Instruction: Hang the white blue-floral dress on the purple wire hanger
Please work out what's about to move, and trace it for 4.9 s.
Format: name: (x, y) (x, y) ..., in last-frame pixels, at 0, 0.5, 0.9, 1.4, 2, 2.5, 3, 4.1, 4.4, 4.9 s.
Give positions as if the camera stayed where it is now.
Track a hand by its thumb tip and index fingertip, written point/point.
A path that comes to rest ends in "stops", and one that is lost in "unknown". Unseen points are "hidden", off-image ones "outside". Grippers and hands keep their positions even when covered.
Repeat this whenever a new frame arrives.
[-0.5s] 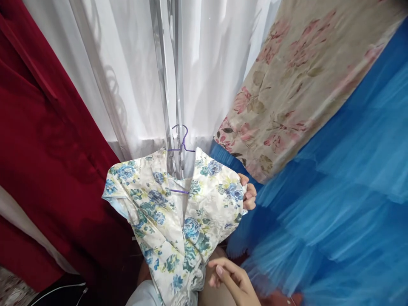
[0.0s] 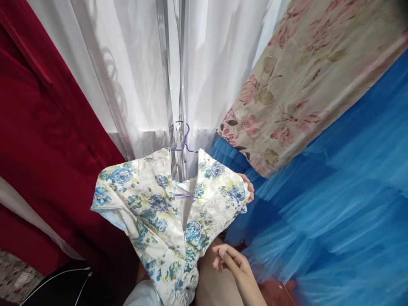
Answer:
white blue-floral dress: (177, 221) (179, 217) (182, 207) (185, 205) (188, 202) (187, 201) (188, 202) (184, 203) (186, 205) (187, 196)
left hand: (237, 189)/(240, 186) (158, 228)/(171, 221) (171, 247)/(173, 233) (160, 242)/(152, 231) (195, 234)/(194, 235) (192, 235)/(191, 243) (193, 239)/(193, 248) (190, 234)/(191, 239) (177, 196)/(177, 184) (153, 162)/(155, 162)
right hand: (221, 250)/(212, 256) (213, 245)/(205, 251) (186, 229)/(188, 234) (192, 228)/(197, 236) (196, 233)/(201, 243) (193, 231)/(195, 240) (193, 235)/(200, 249) (186, 164)/(190, 177) (186, 172)/(188, 178) (194, 187)/(196, 194)

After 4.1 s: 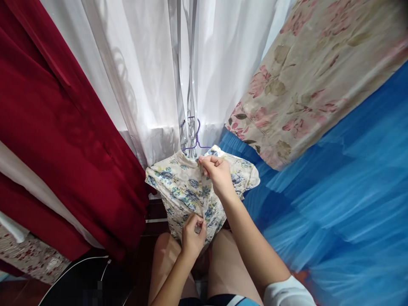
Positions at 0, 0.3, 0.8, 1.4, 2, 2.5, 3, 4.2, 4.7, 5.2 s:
white blue-floral dress: (198, 194) (202, 194) (201, 187) (215, 202) (216, 242) (220, 260) (220, 226) (204, 196) (209, 200) (200, 201)
left hand: (203, 223)/(205, 229) (192, 187)/(191, 176) (168, 156)/(170, 156) (182, 186)/(182, 189) (227, 215)/(230, 211) (207, 278)/(196, 262) (170, 209)/(168, 208) (173, 163)/(174, 155) (162, 164)/(163, 165) (147, 173)/(148, 172)
right hand: (200, 156)/(204, 169) (201, 164)/(202, 169) (208, 178)/(210, 185) (242, 199)/(240, 203) (228, 206)/(209, 219) (228, 261)/(226, 261) unknown

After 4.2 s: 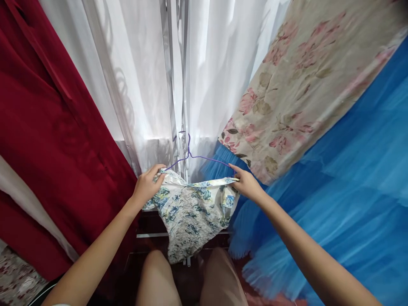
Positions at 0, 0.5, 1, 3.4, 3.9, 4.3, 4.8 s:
white blue-floral dress: (193, 211) (198, 215) (188, 217) (172, 218) (178, 206) (178, 205) (176, 209)
purple wire hanger: (189, 156) (177, 162) stops
left hand: (163, 176)/(164, 168) (153, 176)/(154, 177) (137, 185)/(139, 183) unknown

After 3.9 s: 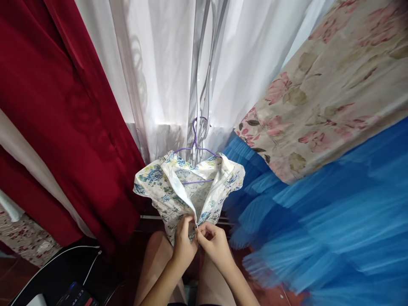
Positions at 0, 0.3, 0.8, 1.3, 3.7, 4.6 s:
white blue-floral dress: (189, 194) (189, 193) (188, 197) (193, 193) (228, 232) (190, 184)
left hand: (198, 231)/(196, 221) (192, 229)/(192, 233) (188, 223)/(187, 228) (185, 198)/(186, 189) (198, 246)/(191, 242) (141, 143)/(146, 144)
right hand: (196, 231)/(198, 238) (194, 228)/(194, 238) (195, 181)/(190, 187) (200, 169)/(196, 174) (260, 196)/(269, 202) (217, 162)/(215, 162)

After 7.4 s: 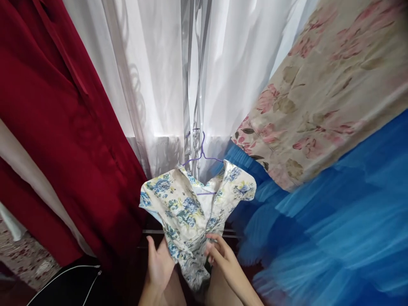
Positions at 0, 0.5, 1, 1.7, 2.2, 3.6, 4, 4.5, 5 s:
white blue-floral dress: (191, 217) (188, 210) (190, 216) (202, 205) (201, 205) (199, 205) (198, 200) (200, 203) (201, 203)
right hand: (209, 243)/(206, 240) (197, 230)/(199, 233) (205, 235)/(209, 249) (212, 229)/(211, 239) (203, 244)/(211, 257) (205, 225)/(211, 232) (208, 211)/(214, 216) (208, 235)/(210, 231) (211, 240)/(209, 237)

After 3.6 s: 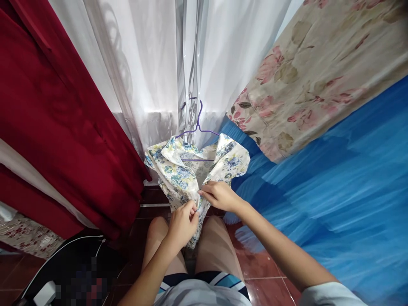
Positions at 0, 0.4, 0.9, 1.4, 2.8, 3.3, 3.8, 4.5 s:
white blue-floral dress: (194, 178) (194, 174) (195, 177) (196, 177) (198, 178) (200, 172) (193, 174) (193, 179)
left hand: (196, 214)/(197, 216) (197, 219)/(200, 219) (198, 219)/(199, 218) (200, 221)/(202, 219) (202, 206)/(203, 203) (205, 185)/(200, 190) (196, 221)/(197, 221) (195, 216)/(198, 217)
right hand: (201, 195)/(205, 201) (203, 183)/(209, 187) (203, 203)/(204, 200) (205, 207)/(204, 205) (205, 209)/(208, 216) (202, 214)/(205, 222) (196, 216)/(198, 227) (203, 141)/(202, 149)

